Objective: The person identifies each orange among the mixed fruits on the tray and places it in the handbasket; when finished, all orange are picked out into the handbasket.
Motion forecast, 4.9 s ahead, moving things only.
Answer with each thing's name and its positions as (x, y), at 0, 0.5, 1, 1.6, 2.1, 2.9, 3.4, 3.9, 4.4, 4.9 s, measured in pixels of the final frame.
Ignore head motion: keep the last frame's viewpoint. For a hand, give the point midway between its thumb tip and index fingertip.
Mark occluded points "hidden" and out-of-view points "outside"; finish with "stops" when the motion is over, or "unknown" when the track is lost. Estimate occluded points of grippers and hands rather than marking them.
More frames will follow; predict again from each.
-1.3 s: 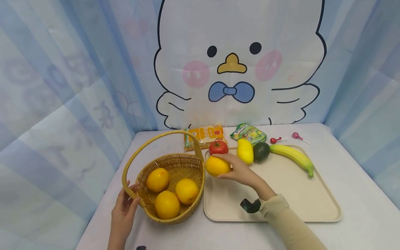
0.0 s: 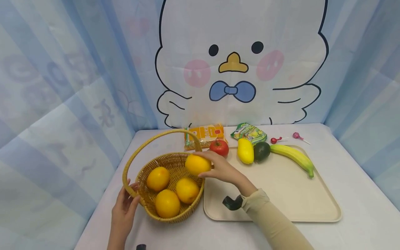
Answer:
orange: (198, 165) (194, 164) (191, 164) (187, 163) (184, 163) (182, 162) (181, 161) stops
right hand: (197, 164) (192, 163) (189, 162) (185, 162) (182, 162) (181, 160) (179, 159) stops

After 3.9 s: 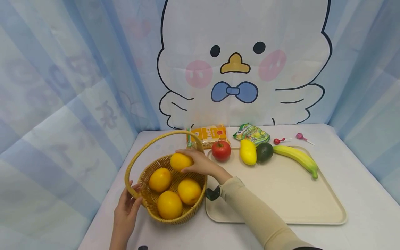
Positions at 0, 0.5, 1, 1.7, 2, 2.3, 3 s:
orange: (181, 162) (180, 162) (180, 162) (181, 169) (182, 169) (184, 171) (190, 170)

